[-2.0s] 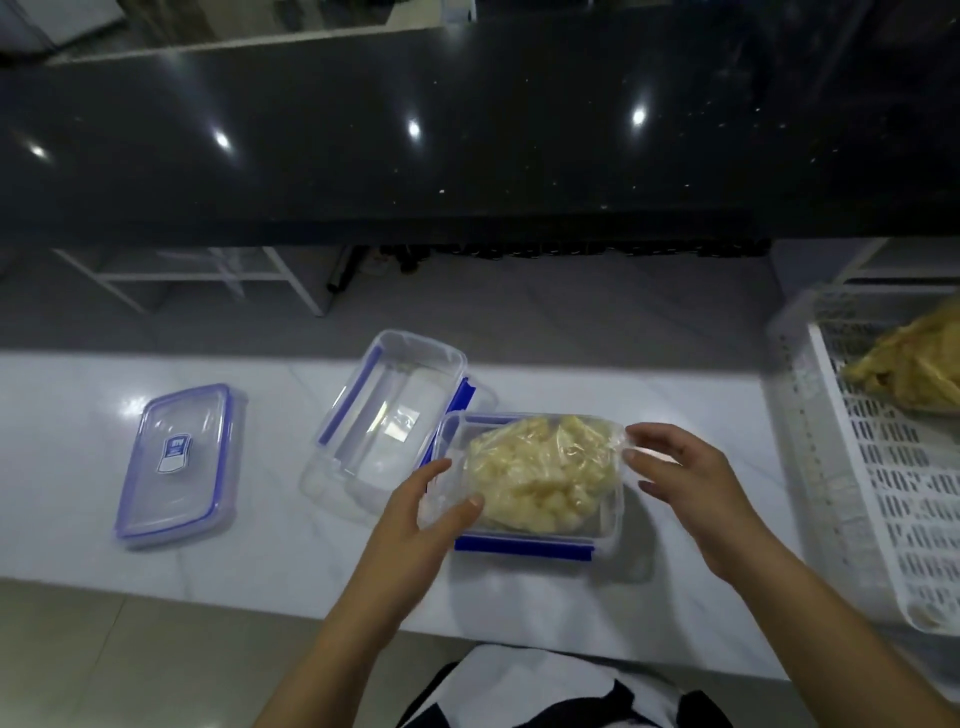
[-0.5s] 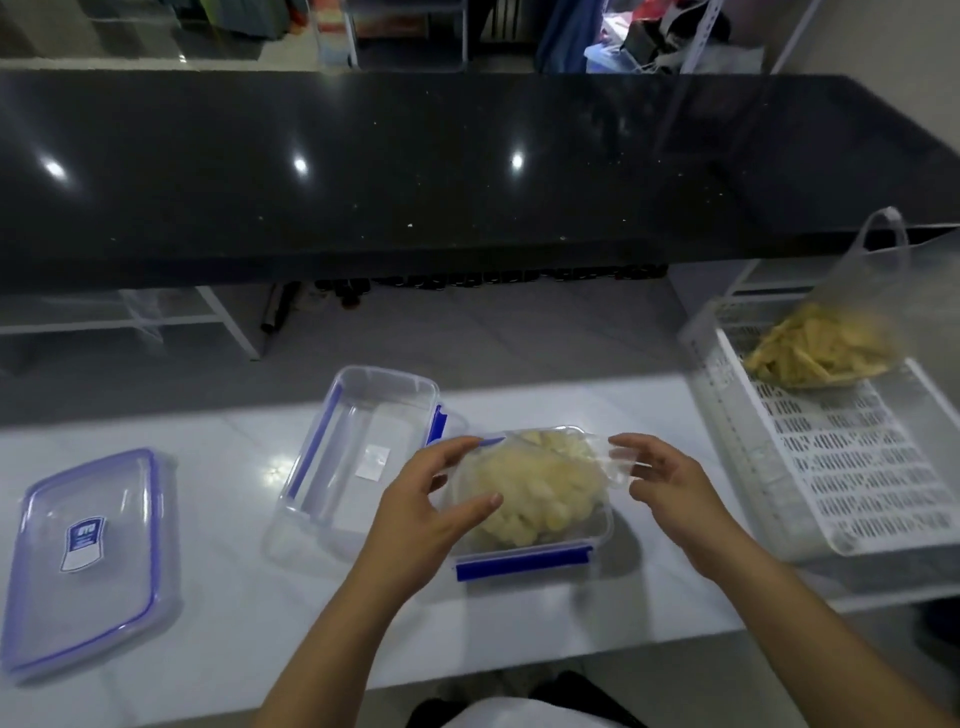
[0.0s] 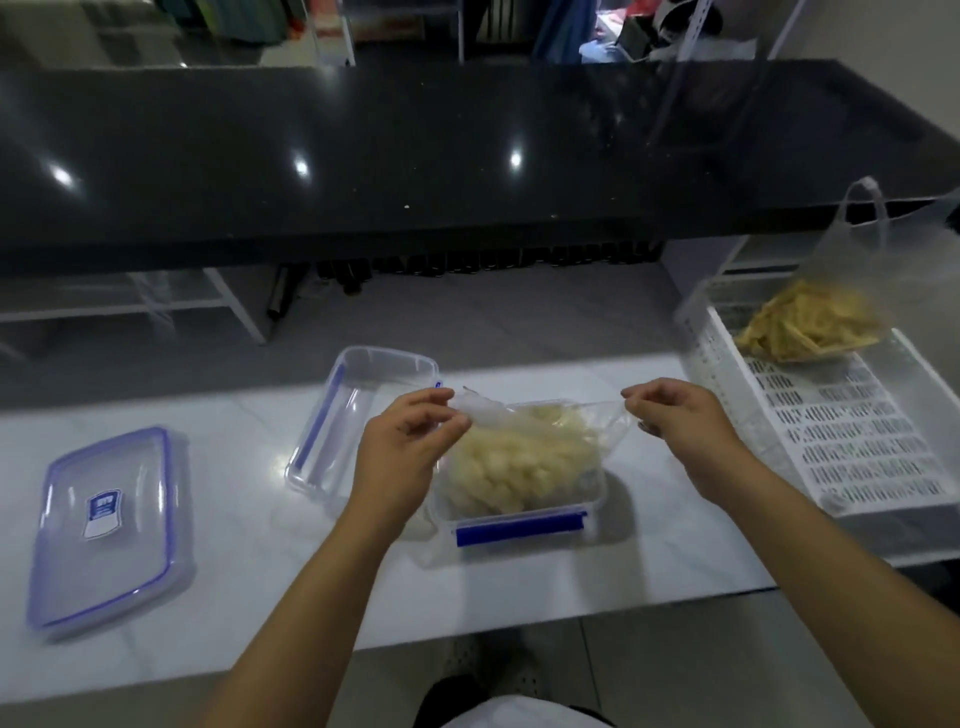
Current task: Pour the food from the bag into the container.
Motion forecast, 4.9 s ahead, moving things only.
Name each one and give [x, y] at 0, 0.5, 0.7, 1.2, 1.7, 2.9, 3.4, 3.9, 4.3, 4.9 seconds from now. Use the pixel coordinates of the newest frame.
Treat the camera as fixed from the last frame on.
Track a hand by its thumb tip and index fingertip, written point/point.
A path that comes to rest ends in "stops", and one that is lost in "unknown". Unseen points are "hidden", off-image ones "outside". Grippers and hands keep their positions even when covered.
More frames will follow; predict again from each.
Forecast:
clear plastic bag: [528, 447] [503, 420] [505, 425] [507, 408] [535, 400] [520, 340] [532, 308] [605, 312] [727, 386] [837, 459]
left hand: [464, 417]/[466, 414] [399, 400]/[408, 398] [421, 428]/[412, 413] [451, 411]/[449, 406] [459, 420]/[446, 400] [441, 369]/[438, 360] [441, 350]/[445, 341] [544, 342]/[557, 331] [680, 368]/[669, 322] [868, 465]/[848, 421]
right hand: [625, 401]/[621, 403] [610, 351]/[609, 348] [626, 381]/[610, 364] [589, 389]/[592, 387] [603, 409]/[601, 388] [611, 343]/[608, 344] [650, 324]/[652, 325] [719, 339]/[725, 342] [858, 401]/[867, 382] [900, 416]/[902, 382]

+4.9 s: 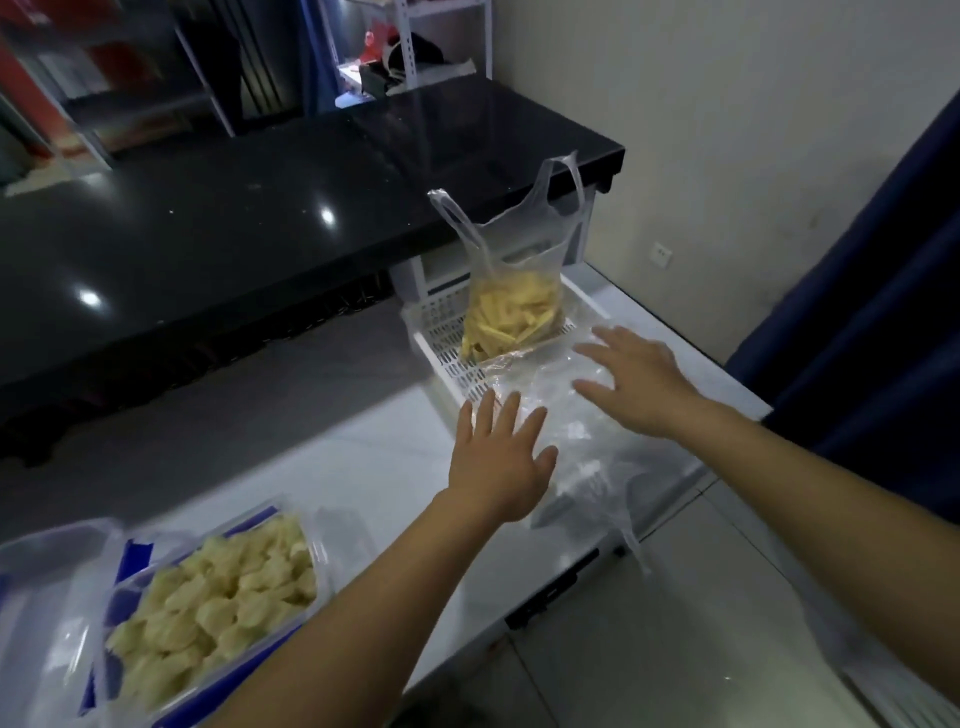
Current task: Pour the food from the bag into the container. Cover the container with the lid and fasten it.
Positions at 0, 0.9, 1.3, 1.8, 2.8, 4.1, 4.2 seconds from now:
clear container with blue clips: [214, 618] [214, 618] [214, 618] [223, 615] [338, 544] [343, 526] [344, 525]
pale round food pieces: [213, 608] [213, 608] [213, 608] [202, 612] [306, 551] hidden hidden
left hand: [554, 443]/[541, 402] [544, 460]/[523, 406] [286, 570]/[268, 510] [144, 727]/[108, 703] [181, 608]/[147, 544] outside outside
right hand: [570, 384]/[573, 348] [556, 422]/[557, 388] [395, 519]/[390, 445] [273, 660]/[202, 530] [230, 686]/[296, 548] outside outside

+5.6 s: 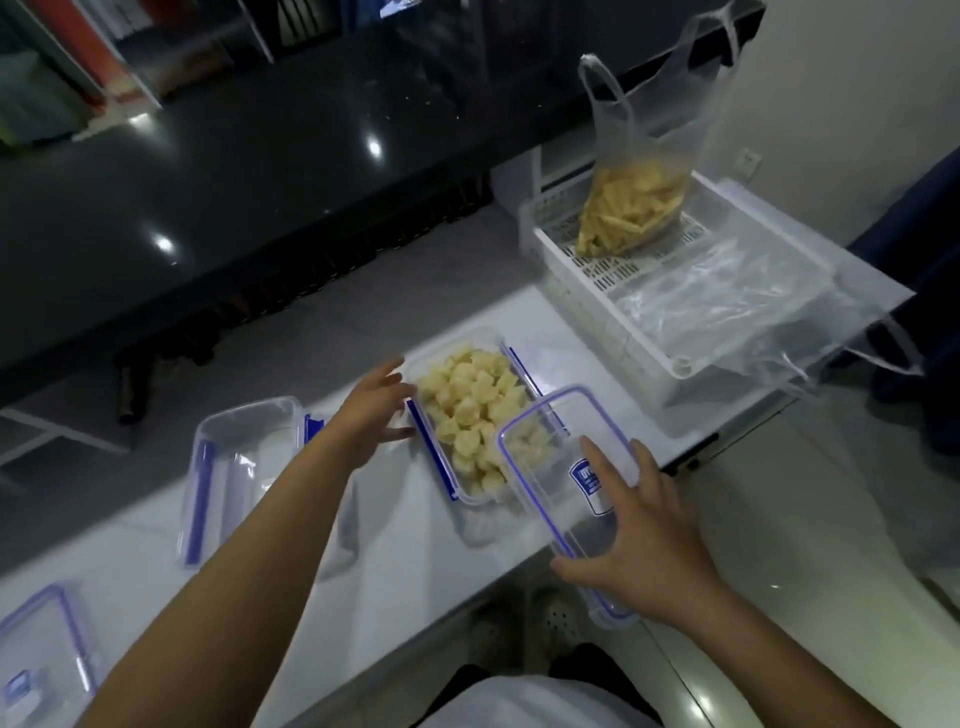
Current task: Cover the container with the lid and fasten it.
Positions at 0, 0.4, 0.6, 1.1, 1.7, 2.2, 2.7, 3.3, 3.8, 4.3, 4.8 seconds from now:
clear container with blue clips: [480, 420] [501, 434] [502, 437] [508, 438] [505, 439] [499, 436] [500, 434] [498, 440] [488, 449] [485, 459] [505, 460]
clear lid with blue rim: [585, 495] [554, 512] [528, 506] [533, 525] [498, 486] [468, 424] [478, 423] [478, 433] [473, 444] [471, 453] [490, 452]
pale round food pieces: [477, 413] [494, 421] [491, 425] [496, 426] [492, 426] [486, 423] [493, 421] [488, 424] [481, 444] [479, 452] [498, 456]
left hand: [415, 387]/[406, 360] [428, 401]/[430, 385] [427, 402]/[429, 386] [425, 400]/[424, 382] [427, 410]/[420, 381] [434, 459]/[433, 429] [434, 450]/[435, 425] [425, 453]/[426, 422] [422, 444]/[416, 408] [440, 460]/[418, 400] [438, 462]/[416, 405]
right hand: [552, 571]/[587, 433] [540, 596]/[556, 461] [517, 589]/[538, 458] [517, 608]/[555, 473] [484, 556]/[511, 439] [446, 483]/[472, 378] [449, 479]/[486, 386] [437, 481]/[490, 394] [469, 489]/[479, 420] [457, 500]/[471, 430] [527, 458]/[553, 408]

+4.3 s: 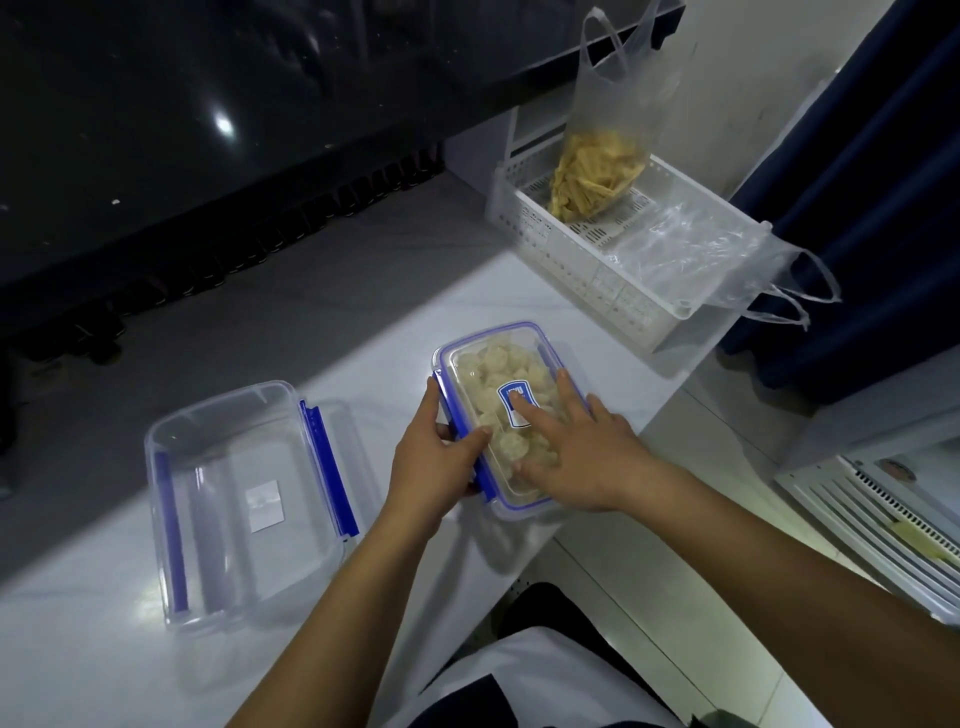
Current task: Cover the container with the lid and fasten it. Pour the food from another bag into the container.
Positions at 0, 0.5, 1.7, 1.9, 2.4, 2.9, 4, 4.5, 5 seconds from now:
clear container with blue clips: [507, 423] [522, 423] [511, 367] [505, 324] [503, 314] [519, 314] stops
clear lid with blue rim: [513, 413] [523, 411] [512, 356] [506, 314] [505, 304] [516, 303] stops
clear plastic bag with yellow sticker: [605, 144] [605, 144] [605, 144] [605, 144] [605, 144] [605, 144] [662, 72] [567, 391] [456, 500]
clear container with blue clips: [247, 503] [247, 503] [247, 503] [247, 503] [247, 503] [247, 503] [247, 503] [247, 503] [270, 496]
pale round food pieces: [510, 414] [523, 417] [511, 361] [505, 319] [503, 310] [517, 312] stops
yellow food sticks: [595, 176] [595, 176] [595, 176] [595, 176] [595, 176] [595, 176] [656, 108] [571, 441] [465, 528]
left hand: [488, 423]/[446, 366] [487, 426]/[442, 372] [528, 445]/[500, 375] [527, 397]/[500, 337] [537, 381]/[506, 334] [552, 172]/[546, 108] outside outside [196, 559]/[173, 500]
right hand: [515, 460]/[510, 389] [569, 409]/[570, 362] [583, 435]/[547, 382] [556, 370]/[541, 336] [549, 355]/[543, 322] [695, 145]/[712, 106] outside outside [557, 329]/[477, 390]

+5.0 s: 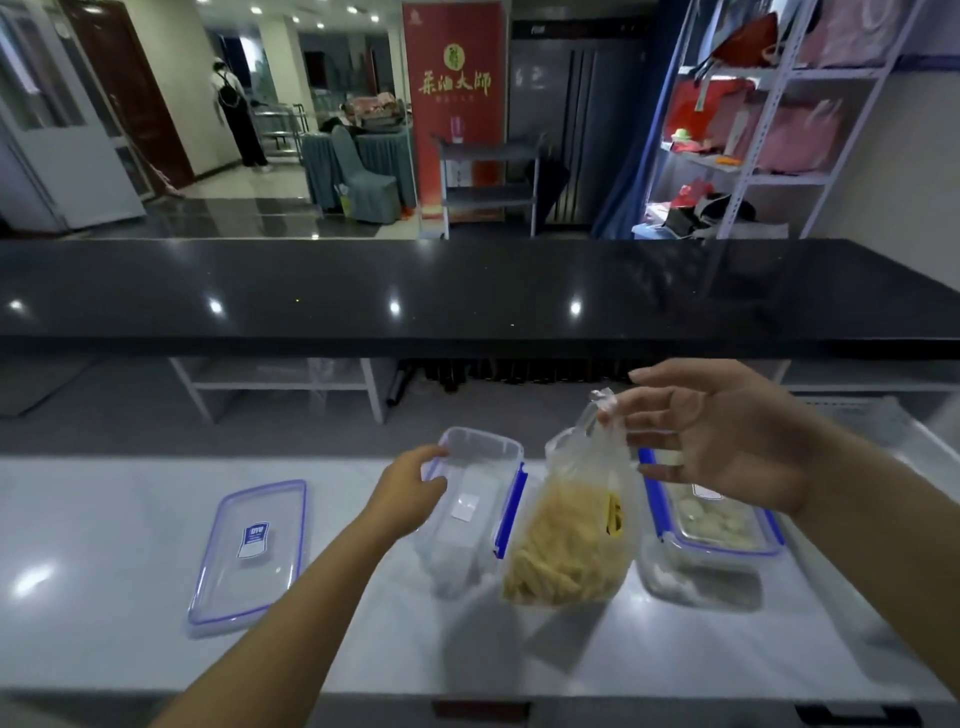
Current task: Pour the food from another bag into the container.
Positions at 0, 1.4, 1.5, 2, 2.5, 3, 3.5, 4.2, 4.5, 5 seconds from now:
clear plastic bag with yellow sticker: [574, 518] [607, 405] [586, 427] [551, 454] [549, 478] [505, 485] [477, 510] [522, 540] [524, 535] [513, 523]
clear container with blue clips: [471, 503] [461, 501] [461, 501] [461, 501] [461, 501] [461, 501] [463, 504] [502, 528] [505, 520] [505, 520]
yellow food sticks: [570, 546] [599, 438] [577, 459] [570, 484] [571, 496] [509, 493] [478, 520] [522, 548] [523, 544] [509, 535]
left hand: [443, 478]/[451, 449] [647, 280]/[660, 265] [637, 273]/[659, 240] [496, 325]/[517, 305] [446, 366]/[459, 353] [438, 446]/[457, 447] [440, 447]/[443, 424] [457, 565]/[432, 530] [469, 503]/[466, 465] [461, 449]/[467, 447]
right hand: [630, 390]/[605, 421] [676, 450]/[626, 459] [655, 451]/[581, 452] [597, 463]/[578, 457] [581, 484]/[596, 454] [503, 438]/[518, 420] [501, 500]/[496, 532] [598, 502]/[585, 498] [588, 503]/[595, 496] [600, 489]/[597, 489]

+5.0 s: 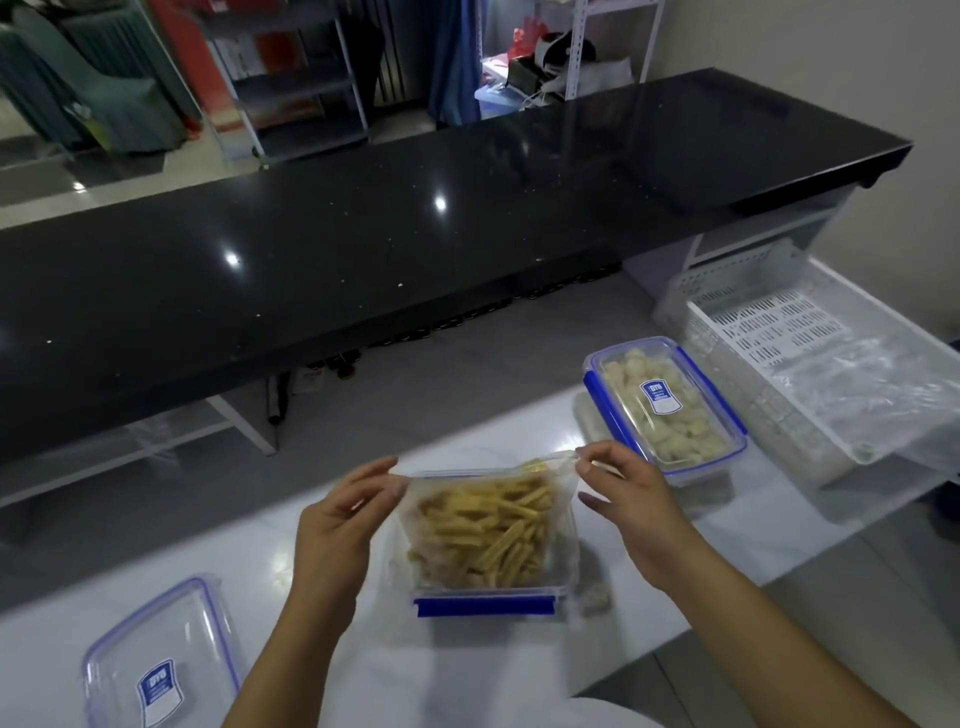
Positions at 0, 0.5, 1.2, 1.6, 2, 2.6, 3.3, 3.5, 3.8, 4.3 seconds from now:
clear plastic bag with yellow sticker: [483, 519] [495, 512] [485, 506] [480, 492] [477, 495] [471, 460] [493, 432] [501, 417] [511, 412] [480, 397]
left hand: [400, 487]/[407, 481] [436, 524]/[413, 478] [402, 493]/[405, 480] [383, 482]/[390, 471] [380, 490]/[389, 476] [397, 465]/[407, 452] [414, 489]/[421, 476] [407, 473]/[423, 463] [418, 469]/[435, 459] [366, 461]/[381, 446]
right hand: [577, 465]/[575, 467] [579, 500]/[589, 478] [553, 502]/[560, 479] [566, 465]/[560, 460] [559, 486]/[565, 472] [564, 453]/[562, 446] [561, 483]/[556, 479] [565, 478]/[557, 472] [574, 476]/[566, 469] [548, 450]/[539, 446]

